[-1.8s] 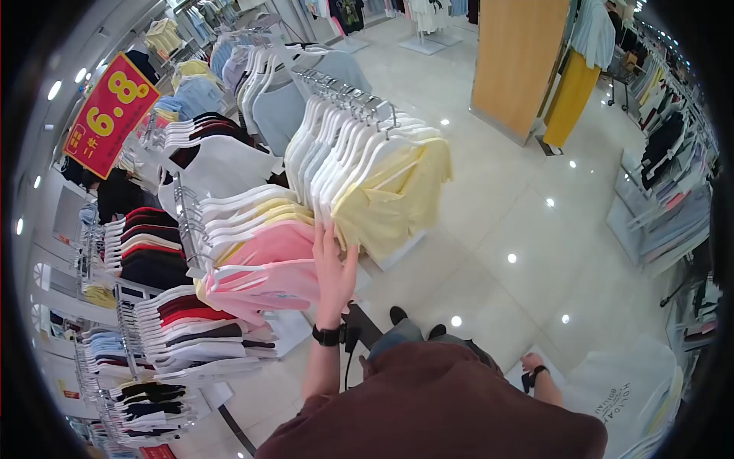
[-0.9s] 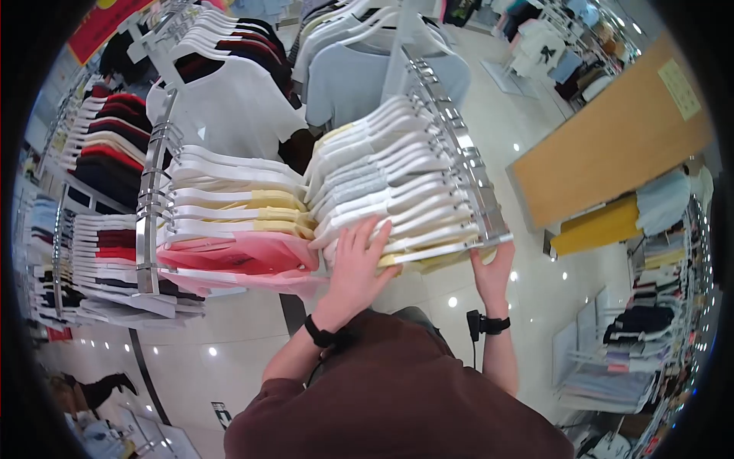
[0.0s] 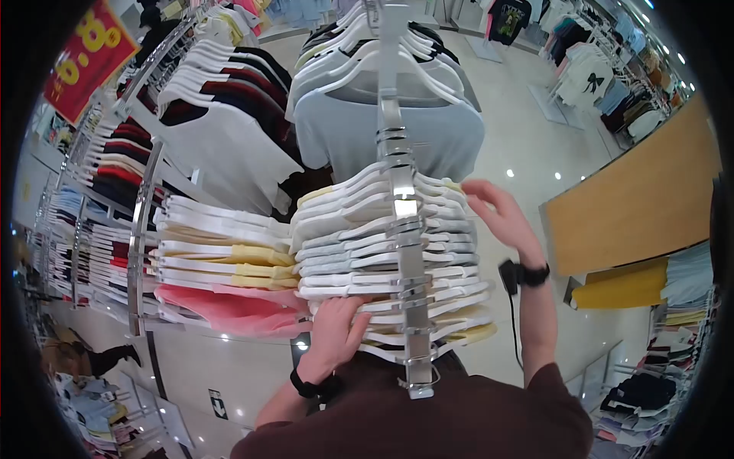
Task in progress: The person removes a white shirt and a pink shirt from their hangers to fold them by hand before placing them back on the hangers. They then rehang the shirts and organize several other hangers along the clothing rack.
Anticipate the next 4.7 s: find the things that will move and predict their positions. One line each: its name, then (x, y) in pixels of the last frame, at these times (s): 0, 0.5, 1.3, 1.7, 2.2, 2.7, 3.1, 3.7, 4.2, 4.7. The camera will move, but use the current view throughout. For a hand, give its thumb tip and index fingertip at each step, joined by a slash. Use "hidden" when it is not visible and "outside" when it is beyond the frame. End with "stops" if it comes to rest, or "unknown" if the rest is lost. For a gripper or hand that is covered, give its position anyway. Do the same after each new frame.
pale yellow shirt on white hanger: (450, 186) (426, 175) (468, 184) (532, 230) (558, 317) (483, 361) (403, 356) (395, 346) (444, 344) (444, 344)
white shirt on white hanger: hidden hidden hidden hidden hidden hidden hidden (346, 191) (346, 191) (366, 177)
left hand: (369, 316)/(366, 302) (361, 320)/(360, 308) (355, 342)/(342, 309) (372, 373)/(356, 312) (365, 340)/(352, 297) (356, 344)/(346, 300) (333, 355)/(323, 327) (338, 351)/(332, 328) (289, 220)/(290, 205) (326, 194)/(327, 187)
right hand: (471, 202)/(464, 188) (428, 183)/(428, 180) (495, 167)/(510, 174) (586, 230)/(590, 249) (605, 314)/(611, 326) (551, 351)/(559, 366) (457, 345)/(478, 356) (433, 355)/(446, 340) (481, 231)/(479, 220) (427, 186)/(424, 184)

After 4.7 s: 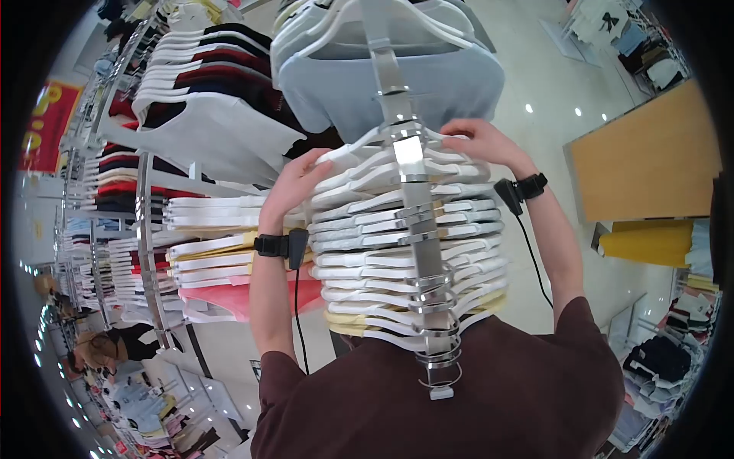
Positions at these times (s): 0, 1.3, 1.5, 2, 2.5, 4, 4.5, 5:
bunch of white shirts on hangers: (378, 270) (378, 270) (378, 270) (378, 270) (378, 270) (378, 270) (378, 270) (449, 249)
bunch of light gray shirts on hangers: (373, 227) (373, 227) (373, 227) (373, 227) (373, 227) (457, 202) (455, 193) (464, 191)
white shirt on white hanger: (373, 140) (422, 144) (430, 139) (451, 134) stops
white shirt on white hanger: (369, 166) (369, 166) (369, 166) (424, 174) (433, 157) (454, 149) stops
left hand: (330, 165)/(331, 155) (390, 209)/(407, 189) (372, 205)/(380, 184) (335, 189)/(336, 189) (334, 214)/(332, 200) (358, 253)/(354, 234) (329, 262)/(320, 252) (355, 277)/(342, 254)
right hand: (444, 143)/(440, 139) (464, 143)/(455, 130) (484, 133)/(484, 116) (481, 168)/(472, 165) (485, 179)/(481, 169) (498, 224)/(493, 206) (497, 230)/(490, 206) (488, 212)/(486, 204)

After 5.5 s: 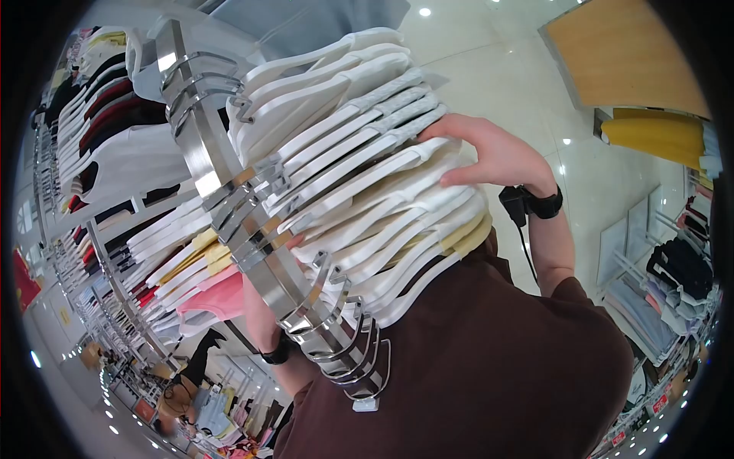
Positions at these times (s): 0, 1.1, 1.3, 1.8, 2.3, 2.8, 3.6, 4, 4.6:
bunch of white shirts on hangers: (388, 189) (378, 184) (380, 184) (382, 193) (377, 185) (375, 194) (368, 218) (367, 226) (445, 170)
left hand: (295, 261)/(291, 242) (290, 272)/(254, 237) (281, 273)/(245, 241) (285, 253)/(250, 227) (284, 233)/(250, 213) (288, 250)/(252, 222) (339, 282)/(304, 237) (313, 280)/(277, 234) (304, 216)/(275, 172)
right hand: (441, 172)/(427, 139) (428, 166)/(408, 123) (430, 171)/(407, 125) (441, 184)/(411, 133) (429, 173)/(403, 121) (425, 180)/(405, 132) (366, 230)/(358, 203) (370, 232)/(364, 202) (514, 155)/(520, 149)

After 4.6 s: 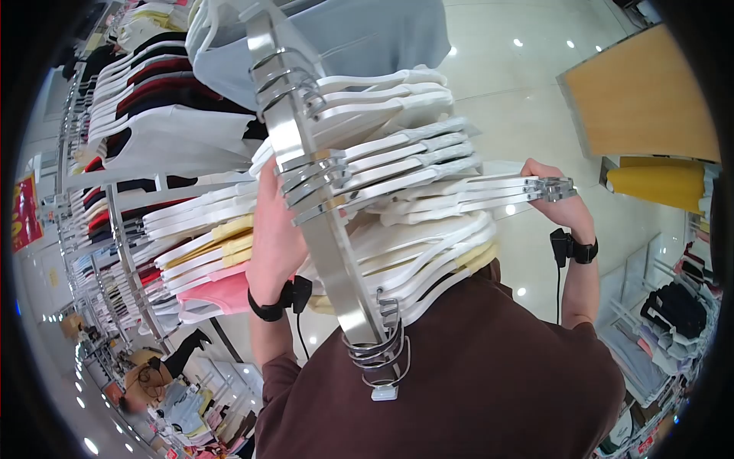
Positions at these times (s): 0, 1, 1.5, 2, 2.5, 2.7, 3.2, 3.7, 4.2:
bunch of white shirts on hangers: (464, 197) (492, 157) (362, 163) (347, 158) (336, 152) (333, 158) (349, 121) (379, 130) (379, 130)
bunch of light gray shirts on hangers: (404, 158) (408, 218) (392, 227) (397, 222) (394, 214) (394, 214) (394, 214) (394, 214) (406, 187)
white shirt on white hanger: (378, 80) (378, 80) (378, 80) (378, 80) (378, 80) (378, 80) (354, 82) (379, 87) (379, 87)
white shirt on white hanger: (382, 95) (382, 95) (382, 95) (382, 95) (382, 95) (382, 95) (355, 92) (380, 99) (380, 99)
left hand: (341, 217)/(321, 174) (348, 257)/(352, 219) (348, 266)/(351, 227) (350, 258)/(351, 217) (292, 269)/(289, 212) (284, 210)/(254, 156) (297, 171)/(266, 116) (286, 199)/(265, 147) (338, 304)/(322, 246)
right hand: (525, 190)/(531, 185) (548, 157)/(558, 146) (394, 162)/(393, 135) (342, 181)/(342, 133) (348, 173)/(347, 121) (371, 181)/(347, 122) (388, 139)/(367, 64) (416, 139)/(409, 65) (479, 223)/(461, 200)

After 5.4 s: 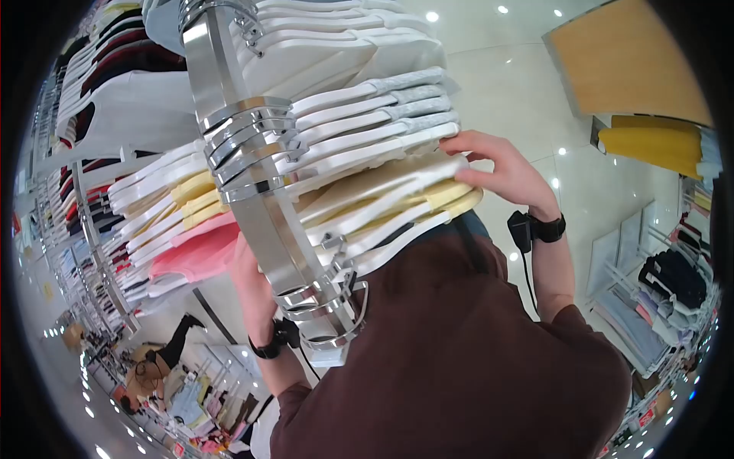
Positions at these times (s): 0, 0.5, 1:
pale yellow shirt on white hanger: (419, 229) (419, 229) (407, 204)
left hand: (282, 248)/(274, 230) (251, 230)/(243, 224) (293, 273)/(277, 247)
right hand: (459, 171)/(447, 153) (451, 141)/(456, 118) (455, 190)/(440, 154)

